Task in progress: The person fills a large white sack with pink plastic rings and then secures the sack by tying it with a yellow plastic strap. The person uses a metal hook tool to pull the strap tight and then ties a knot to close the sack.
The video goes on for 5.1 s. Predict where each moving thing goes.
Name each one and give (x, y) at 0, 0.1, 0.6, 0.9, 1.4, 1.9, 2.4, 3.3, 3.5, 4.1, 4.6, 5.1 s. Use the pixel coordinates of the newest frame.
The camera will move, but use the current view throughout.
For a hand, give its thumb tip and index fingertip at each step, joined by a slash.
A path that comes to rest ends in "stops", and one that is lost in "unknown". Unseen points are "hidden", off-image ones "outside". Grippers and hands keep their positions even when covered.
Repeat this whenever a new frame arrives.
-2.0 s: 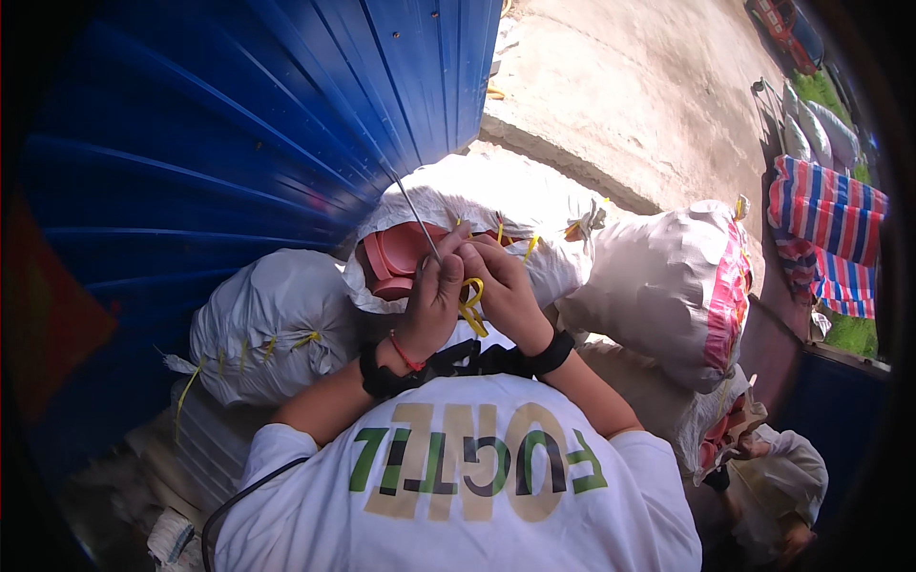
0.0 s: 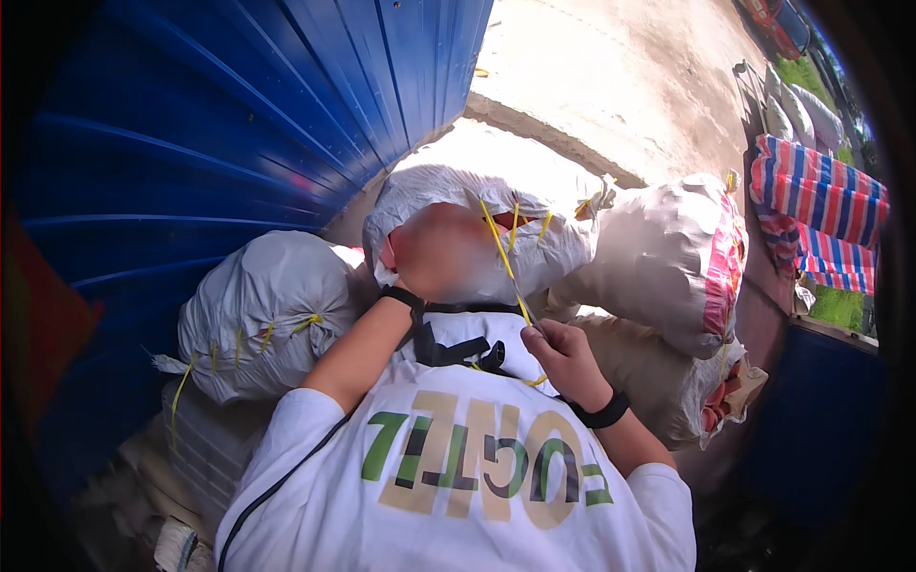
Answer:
long metal hook needle: (524, 317) (520, 320) (496, 288) (482, 278) (455, 238) (416, 153) (459, 76) (408, 158) (393, 133) (451, 126) (486, 152) (459, 155)
yellow plastic strap: (505, 263) (501, 262) (488, 248) (483, 247) (472, 223) (475, 193) (444, 208) (475, 199) (452, 222) (444, 215) (457, 212) (449, 212)
large white sack of pink rings: (487, 222) (477, 224) (483, 209) (482, 205) (475, 205) (473, 196) (453, 178) (466, 189) (462, 176) (463, 179) (472, 193) (481, 199)
left hand: (479, 256)/(465, 215) (466, 263)/(464, 234) (456, 251)/(455, 241) (460, 262)/(456, 254) (462, 241)/(460, 258) (419, 143)/(422, 162) (394, 188)/(388, 162) (408, 152)/(414, 169) (393, 122)/(396, 136) (427, 175)/(427, 163) (411, 258)/(377, 227) (445, 232)/(412, 217)
right hand: (525, 332)/(534, 352) (521, 335)/(534, 349) (511, 307)/(510, 299) (499, 298)/(501, 286) (477, 279)/(482, 251) (440, 213)/(428, 203) (490, 128)/(468, 134) (428, 203)/(431, 198) (438, 183)/(436, 172) (450, 143)/(434, 148) (489, 193)/(473, 198) (467, 191)/(450, 200)

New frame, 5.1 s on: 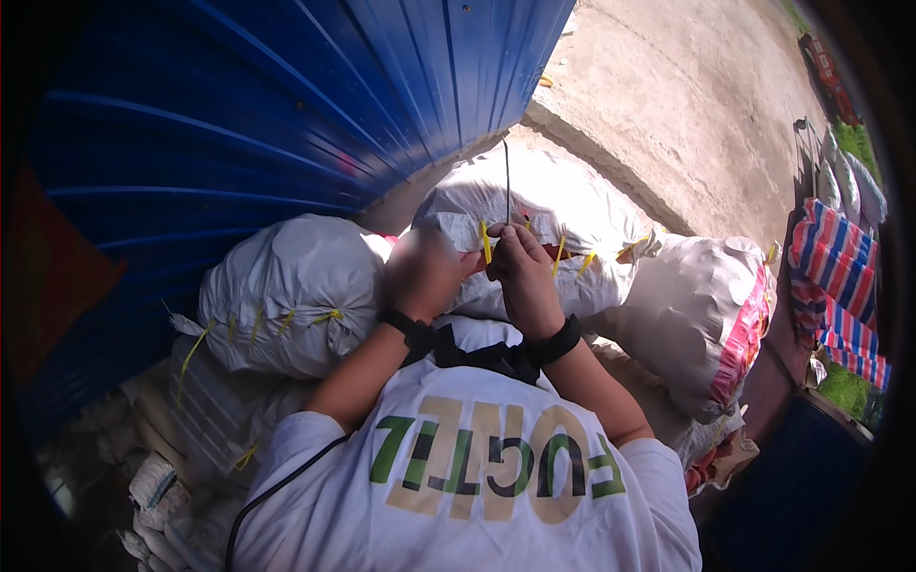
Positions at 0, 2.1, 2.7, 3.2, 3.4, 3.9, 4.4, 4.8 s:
long metal hook needle: (508, 189) (537, 172) (540, 190) (464, 194) (434, 221) (436, 203) (511, 167) (522, 198)
yellow plastic strap: (487, 245) (500, 238) (498, 248) (493, 236) (520, 236) (518, 233) (487, 240) (488, 255)
large white sack of pink rings: (522, 229) (504, 237) (511, 233) (517, 231) (513, 229) (513, 228) (508, 227) (522, 233)
left hand: (479, 257)/(450, 233) (461, 306)/(463, 263) (433, 266)/(431, 238) (448, 255)/(440, 235) (449, 265)/(433, 243) (463, 242)/(451, 218) (465, 270)/(464, 251) (463, 260)/(473, 245)
right hand: (509, 228)/(490, 233) (534, 207)/(514, 210) (535, 225)/(516, 229) (476, 222)/(479, 218) (453, 244)/(463, 229) (451, 222)/(459, 217) (521, 192)/(496, 207) (531, 223)/(509, 241)

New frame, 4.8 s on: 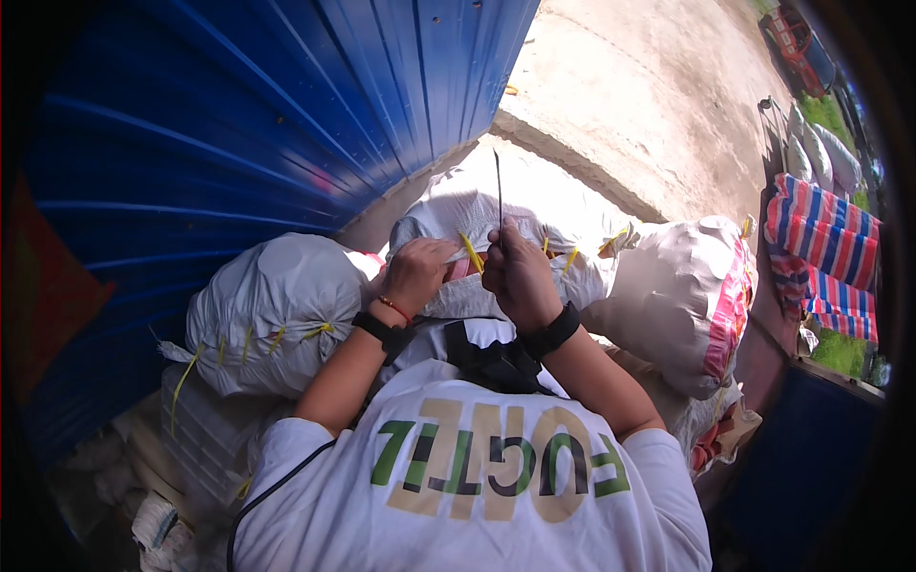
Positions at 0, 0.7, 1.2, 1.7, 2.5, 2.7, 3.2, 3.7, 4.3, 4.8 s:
long metal hook needle: (499, 194) (540, 230) (561, 233) (541, 261) (523, 243) (516, 240) (497, 233) (525, 240) (534, 228) (520, 241)
yellow plastic strap: (472, 253) (497, 279) (506, 267) (493, 315) (495, 279) (535, 246) (488, 274) (498, 270) stops
left hand: (447, 263)/(456, 248) (473, 269)/(468, 254) (482, 267)/(484, 257) (493, 323)/(489, 312) (507, 232)/(510, 247) (495, 225)/(490, 242) (489, 253)/(492, 268) (489, 238)/(499, 246) (500, 248)/(488, 253) (499, 245)/(497, 252)
right hand: (511, 218)/(492, 237) (542, 249)/(520, 271) (545, 266)/(516, 272) (540, 289)/(518, 294) (519, 264)/(520, 260) (509, 260)/(511, 260) (504, 253)/(507, 256) (522, 255)/(520, 263) (527, 247)/(520, 254) (522, 262)/(526, 267)

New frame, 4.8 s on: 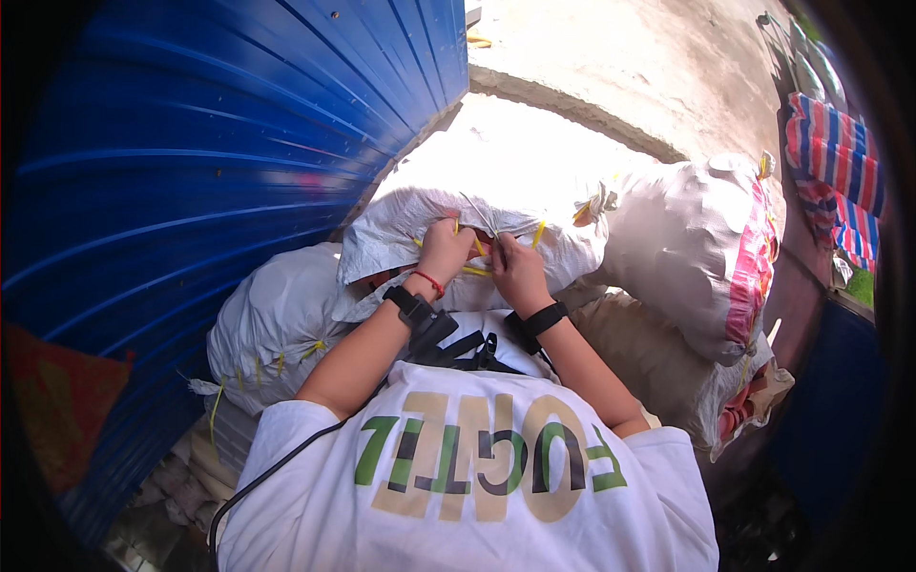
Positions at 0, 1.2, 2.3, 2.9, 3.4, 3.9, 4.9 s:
long metal hook needle: (488, 226) (454, 267) (436, 292) (440, 309) (415, 293) (410, 289) (410, 274)
yellow plastic strap: (477, 257) (441, 268) (442, 276) (443, 281) (439, 280) (435, 274) (429, 267)
large white sack of pink rings: (475, 214) (463, 228) (449, 232) (438, 241) (439, 238) (439, 237) (448, 227)
left hand: (469, 231)/(471, 238) (413, 246)/(432, 232) (402, 277)/(397, 272) (413, 304)/(407, 299) (366, 270)/(366, 256) (380, 277)/(377, 265) (378, 226)/(380, 236)
right hand: (494, 248)/(500, 253) (466, 294)/(485, 303) (465, 317)/(470, 314) (458, 332)/(462, 334) (433, 333)/(428, 337) (418, 302)/(415, 307) (418, 292)/(428, 295)

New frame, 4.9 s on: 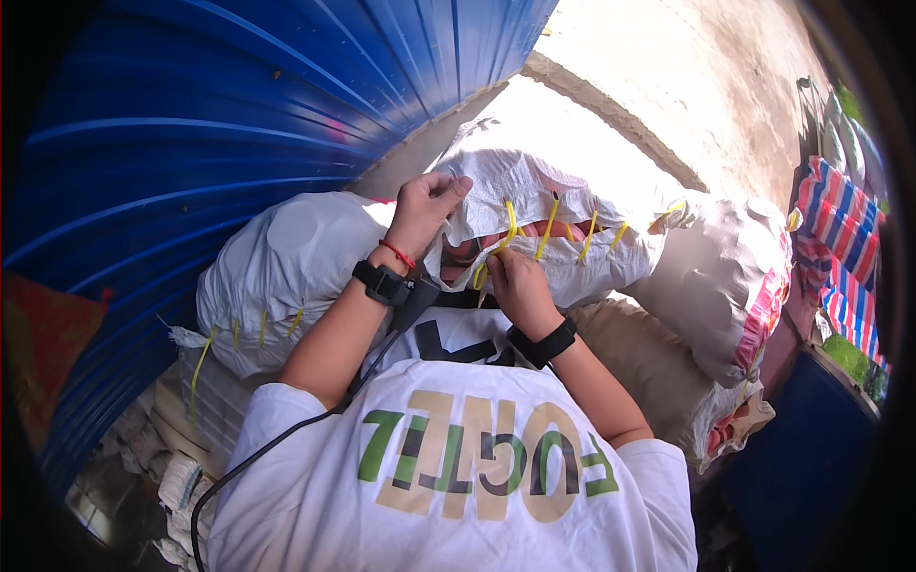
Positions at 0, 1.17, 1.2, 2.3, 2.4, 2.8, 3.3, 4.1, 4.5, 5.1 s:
long metal hook needle: (482, 243) (464, 135) (464, 135) (486, 126) (493, 137) (511, 160) (516, 173) (517, 161) (561, 196) (569, 192)
yellow plastic strap: (504, 240) (485, 235) (485, 235) (485, 235) (485, 235) (509, 232) (506, 233) (492, 221) (502, 287) (520, 258)
large white sack of pink rings: (541, 203) (504, 194) (505, 194) (521, 192) (524, 195) (537, 194) (552, 198) (539, 204) (545, 215) (554, 233)
left hand: (469, 183)/(463, 195) (467, 193)/(471, 185) (466, 196)/(470, 187) (480, 211)/(473, 203) (476, 210)/(470, 204) (471, 211)/(461, 209) (466, 207)/(460, 201) (499, 255)/(488, 213) (508, 271)/(505, 236) (504, 261)/(506, 253)
right hand: (490, 265)/(497, 270) (454, 101)/(448, 109) (456, 108)/(449, 115) (488, 112)/(477, 119) (502, 115)/(488, 123) (529, 144)/(513, 147) (516, 171)/(506, 170) (509, 183)/(491, 201) (557, 229)/(539, 253) (572, 218)/(551, 241)

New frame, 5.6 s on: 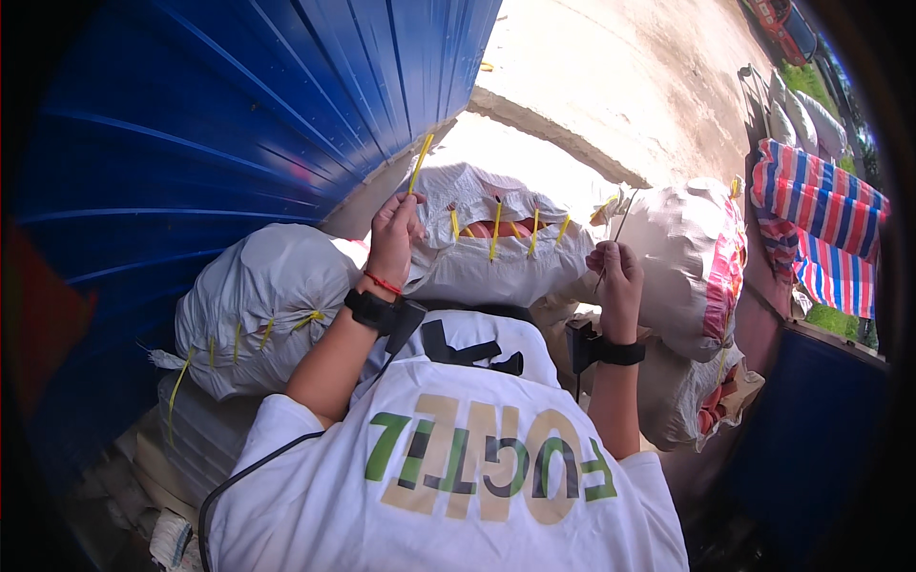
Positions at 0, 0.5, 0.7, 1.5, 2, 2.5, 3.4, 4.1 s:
long metal hook needle: (617, 236) (537, 216) (554, 221) (550, 216) (532, 230) (512, 247) (502, 225) (487, 211)
yellow plastic strap: (418, 172) (411, 204) (416, 225) (445, 263) (463, 261) (448, 232) (438, 212) (495, 256)
large white sack of pink rings: (498, 222) (508, 226) (509, 228) (534, 217) (535, 208) (527, 212) (511, 195) (478, 206)
left hand: (411, 198)/(423, 198) (401, 227)/(411, 228) (403, 249)/(415, 251) (438, 293)/(448, 292) (454, 293)/(464, 291) (445, 261)/(455, 260) (438, 241)/(448, 241) (486, 263)/(478, 251)
right hand: (610, 245)/(595, 245) (531, 230)/(530, 233) (540, 233)/(534, 233) (554, 235)/(554, 237) (517, 237)/(520, 239) (525, 258)/(525, 256) (501, 253)/(505, 249) (488, 241)/(494, 242)

